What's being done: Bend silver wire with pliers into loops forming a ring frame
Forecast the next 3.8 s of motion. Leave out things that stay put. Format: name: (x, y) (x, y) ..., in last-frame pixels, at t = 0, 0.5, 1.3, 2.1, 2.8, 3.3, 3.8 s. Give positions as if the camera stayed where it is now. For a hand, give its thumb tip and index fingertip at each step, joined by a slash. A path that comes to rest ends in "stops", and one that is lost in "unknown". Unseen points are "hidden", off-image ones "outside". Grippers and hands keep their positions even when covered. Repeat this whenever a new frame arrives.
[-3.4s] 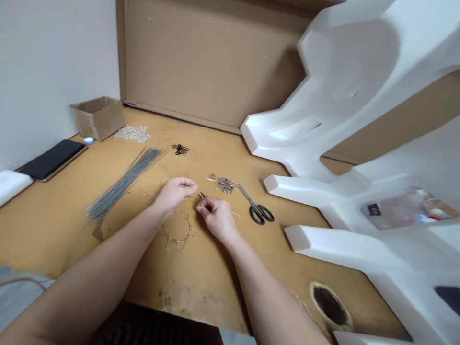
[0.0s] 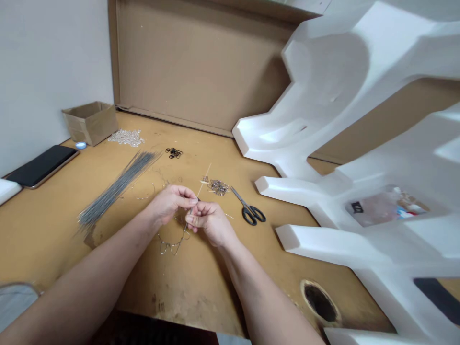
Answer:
yellow-handled pliers: (198, 202) (198, 202) (203, 210) (209, 219) (209, 219) (209, 219) (204, 209)
thin silver wire piece: (200, 190) (200, 190) (183, 180) (201, 201) (202, 206) (199, 199) (190, 178)
left hand: (200, 203)/(194, 202) (198, 200)/(194, 200) (183, 186)/(182, 186) (201, 206)/(194, 207) (204, 210)/(197, 209) (197, 201)/(193, 201) (188, 188)/(184, 188)
right hand: (182, 216)/(192, 219) (181, 214)/(192, 217) (206, 223)/(211, 215) (199, 205)/(200, 200) (198, 204)/(201, 205) (200, 205)/(203, 199) (209, 218)/(209, 218)

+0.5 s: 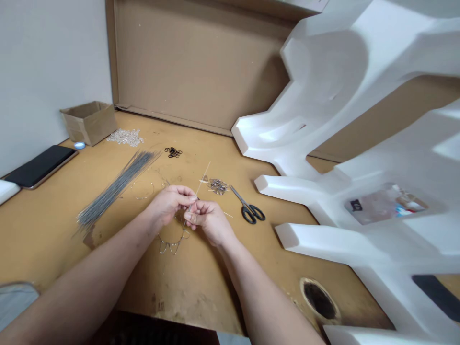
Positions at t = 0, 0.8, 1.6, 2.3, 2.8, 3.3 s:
yellow-handled pliers: (198, 201) (203, 209) (208, 218) (208, 218) (208, 218) (203, 208)
thin silver wire piece: (199, 189) (182, 179) (200, 199) (202, 205) (198, 198) (189, 177)
left hand: (197, 199)/(193, 199) (182, 185)/(181, 185) (201, 205)/(194, 205) (203, 209)/(197, 208) (196, 200)/(192, 200) (187, 187)/(183, 187)
right hand: (181, 213)/(191, 216) (206, 222)/(211, 214) (198, 204)/(199, 199) (197, 203)/(201, 204) (199, 204)/(202, 198) (209, 216)/(208, 217)

